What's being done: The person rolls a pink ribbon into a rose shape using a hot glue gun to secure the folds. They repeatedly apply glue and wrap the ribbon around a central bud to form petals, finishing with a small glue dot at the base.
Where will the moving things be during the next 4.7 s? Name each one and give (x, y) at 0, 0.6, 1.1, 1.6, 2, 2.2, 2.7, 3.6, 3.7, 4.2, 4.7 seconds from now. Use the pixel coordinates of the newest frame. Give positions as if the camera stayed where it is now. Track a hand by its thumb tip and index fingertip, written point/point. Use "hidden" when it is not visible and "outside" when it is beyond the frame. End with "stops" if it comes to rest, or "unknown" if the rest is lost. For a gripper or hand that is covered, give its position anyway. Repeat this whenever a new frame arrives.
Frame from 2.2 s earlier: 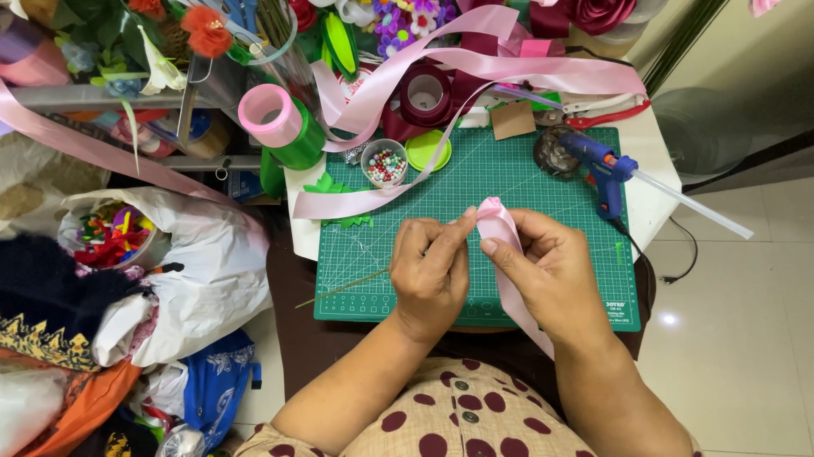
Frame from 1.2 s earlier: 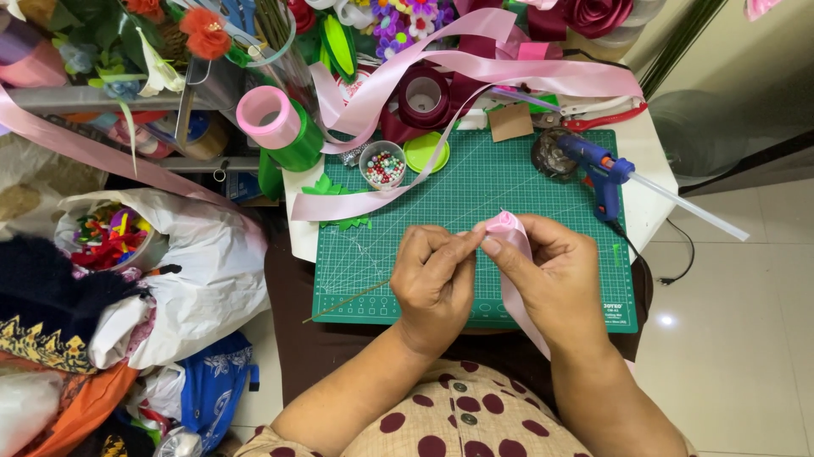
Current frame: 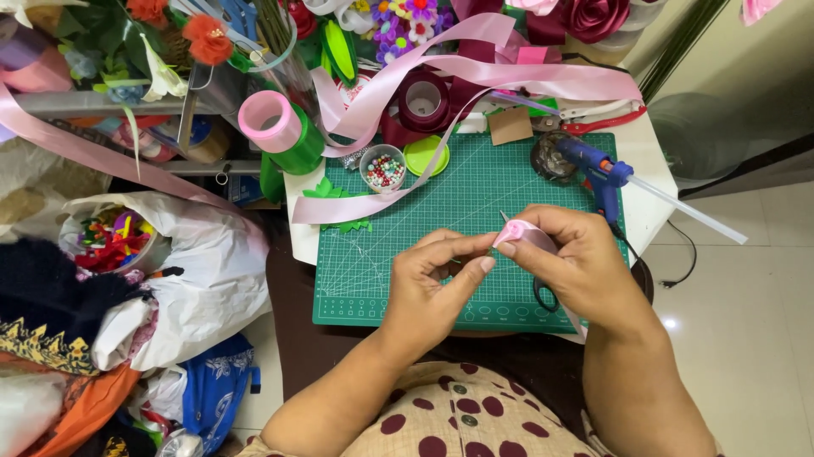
pink ribbon rose on wire stem: (515, 234) (496, 214) (461, 192) (458, 191) (466, 191) (476, 191) (485, 192) (508, 203) (507, 205) (503, 206) (465, 187)
left hand: (491, 260)/(492, 236) (473, 235)/(476, 214) (451, 225)/(451, 203) (444, 228)/(449, 209) (457, 223)/(454, 203) (466, 221)/(464, 198) (466, 219)/(468, 197) (480, 233)/(465, 192) (482, 234)/(477, 200) (480, 233)/(486, 213) (447, 211)/(453, 195)
right hand: (500, 244)/(501, 253) (487, 226)/(486, 221) (508, 190)/(515, 186) (494, 210)/(507, 182) (478, 200)/(459, 193) (481, 206)/(466, 191) (488, 219)/(474, 195) (499, 213)/(496, 203) (496, 219)/(495, 206) (492, 221)/(489, 198) (521, 245)/(519, 203)

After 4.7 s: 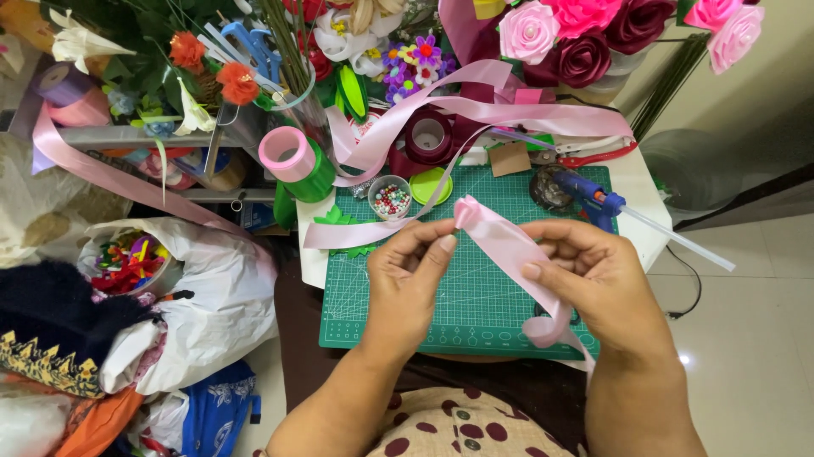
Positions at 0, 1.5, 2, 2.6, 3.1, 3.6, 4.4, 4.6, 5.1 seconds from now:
pink ribbon rose on wire stem: (469, 215) (468, 216) (466, 216) (470, 216) (470, 217) (471, 217) (460, 213) (449, 209) (447, 208)
blue hot glue gun: (589, 193) (619, 274) (557, 279) (558, 277) (559, 276) (560, 277) (586, 274) (626, 217) (607, 212)
left hand: (453, 236)/(458, 222) (453, 244)/(459, 230) (454, 245)/(460, 231) (457, 245)/(463, 231) (458, 246)/(463, 232) (458, 246)/(465, 232) (448, 242)/(454, 228) (437, 237)/(443, 222) (437, 235)/(441, 221)
right hand: (521, 269)/(519, 230) (601, 304)/(616, 264) (542, 301)/(543, 297) (543, 300)/(549, 292) (545, 302)/(552, 286) (545, 300)/(549, 314) (573, 301)/(577, 283) (613, 235)/(610, 233) (596, 232)/(589, 219)

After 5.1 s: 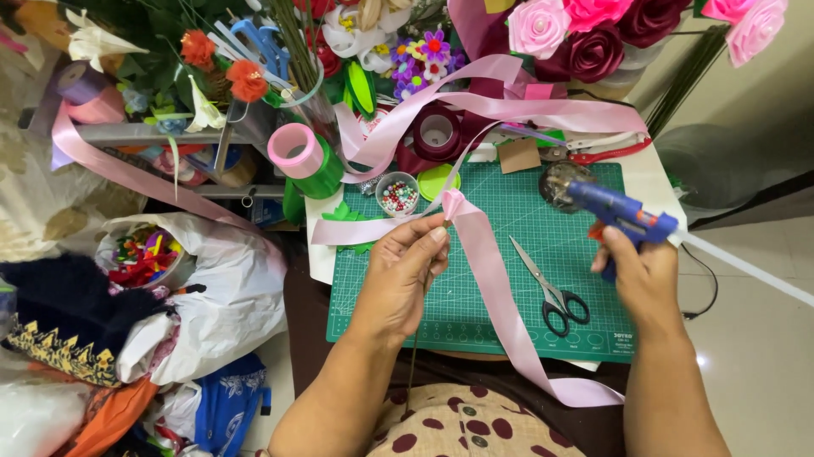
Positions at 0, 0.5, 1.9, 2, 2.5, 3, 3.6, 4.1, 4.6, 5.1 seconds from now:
pink ribbon rose on wire stem: (454, 206) (471, 213) (458, 208) (453, 206) (464, 209) (492, 227) (499, 231) (505, 234) (508, 234) (512, 237)
blue hot glue gun: (619, 211) (572, 276) (621, 243) (631, 207) (603, 193) stops
left hand: (444, 233)/(448, 218) (457, 241)/(463, 227) (446, 236)/(452, 222) (441, 234)/(447, 219) (453, 238)/(456, 221) (477, 251)/(481, 236) (470, 246)/(484, 232) (470, 243)/(488, 232) (468, 243)/(489, 232) (473, 246)/(495, 238)
right hand: (608, 231)/(601, 218) (560, 298)/(569, 269) (605, 266)/(602, 256) (620, 227)/(619, 219) (582, 227)/(606, 212) (505, 267)/(510, 203) (490, 256)/(489, 242) (494, 256)/(493, 245) (500, 260)/(498, 247) (487, 256)/(491, 244)

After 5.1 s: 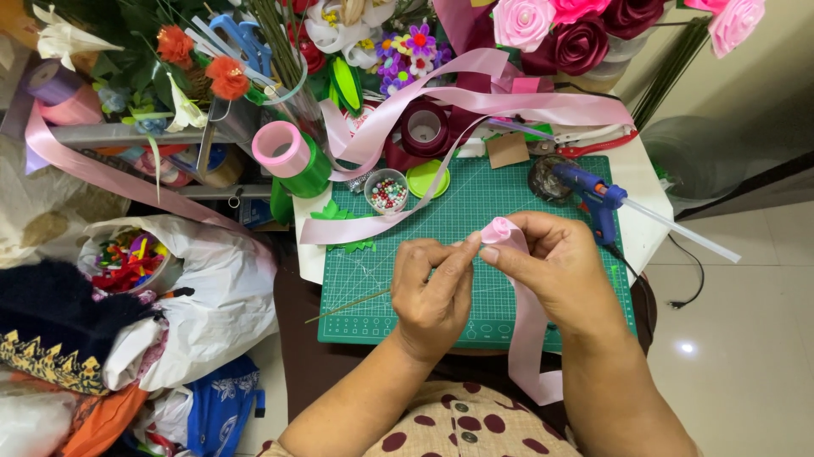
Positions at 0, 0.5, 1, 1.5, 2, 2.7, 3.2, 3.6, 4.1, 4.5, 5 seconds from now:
pink ribbon rose on wire stem: (500, 234) (506, 237) (488, 229) (394, 200) (458, 225) (471, 213) (491, 221) (501, 222) (506, 241) stops
left hand: (461, 244)/(482, 234) (475, 258)/(481, 233) (463, 251)/(471, 229) (387, 235)/(390, 214) (451, 258)/(455, 238) (458, 233)/(457, 216) (465, 231)/(474, 225) (474, 240)/(450, 198) (473, 252)/(484, 241) (485, 256)/(486, 236) (489, 256)/(493, 244)
right hand: (475, 252)/(480, 241) (493, 249)/(491, 246) (488, 263)/(508, 195) (630, 283)/(609, 255) (473, 236)/(496, 210) (483, 227)/(466, 225) (479, 243)/(476, 229) (485, 228)/(486, 235) (492, 254)/(496, 239) (501, 259)/(504, 238) (513, 232)/(499, 233)

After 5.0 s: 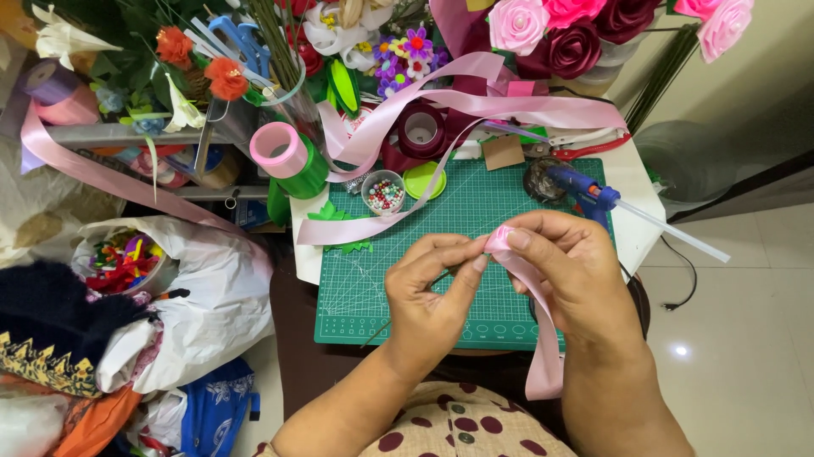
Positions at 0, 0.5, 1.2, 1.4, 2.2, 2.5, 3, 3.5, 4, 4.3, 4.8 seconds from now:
pink ribbon rose on wire stem: (501, 241) (503, 241) (499, 270) (504, 278) (511, 287) (509, 279) (446, 230) (432, 215) (436, 210) (444, 216) (447, 217)
blue hot glue gun: (582, 187) (582, 187) (582, 187) (582, 187) (582, 187) (582, 187) (582, 187) (582, 190) (576, 246) (550, 272) (548, 270)
left hand: (483, 255)/(487, 242) (487, 253)/(486, 241) (480, 280)/(481, 268) (482, 286)/(488, 273) (486, 293)/(496, 279) (492, 285)/(498, 275) (432, 247)/(438, 237) (419, 232)/(421, 220) (428, 230)/(431, 218) (434, 239)/(440, 229) (437, 240)/(440, 231)
right hand: (507, 231)/(494, 232) (511, 233)/(497, 233) (508, 286)/(497, 269) (510, 293)/(504, 263) (513, 270)/(505, 276) (513, 265)/(501, 269) (532, 281)/(529, 259) (578, 229)/(607, 202) (558, 271)/(547, 295) (537, 296)/(528, 295) (536, 294)/(527, 289)

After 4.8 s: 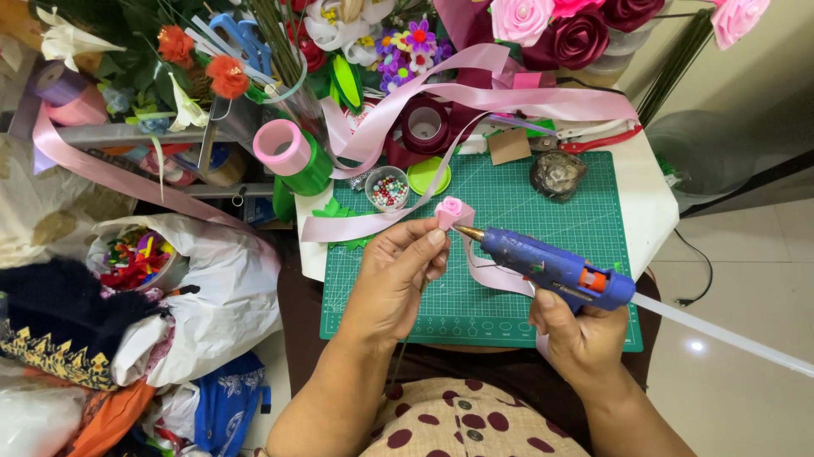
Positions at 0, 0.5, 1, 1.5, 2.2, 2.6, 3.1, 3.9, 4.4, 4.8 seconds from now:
pink ribbon rose on wire stem: (450, 213) (452, 214) (443, 211) (443, 213) (482, 237) (487, 231) (492, 226) (501, 233) (483, 227) (485, 244)
blue hot glue gun: (553, 267) (554, 263) (578, 244) (597, 181) stops
left hand: (440, 237)/(443, 228) (441, 236)/(446, 225) (433, 234)/(436, 222) (434, 236)/(437, 225) (469, 255)/(471, 242) (467, 242)/(470, 234) (468, 237)/(473, 224) (480, 248)/(482, 227) (464, 245)/(467, 228) (476, 267)/(477, 255)
right hand: (542, 291)/(533, 286) (542, 290)/(543, 314) (569, 274)/(569, 264) (589, 201)/(598, 199) (492, 268)/(480, 224) (480, 254)/(475, 241) (486, 246)/(474, 237) (491, 242)/(486, 245) (476, 285)/(504, 206) (515, 225)/(508, 215)

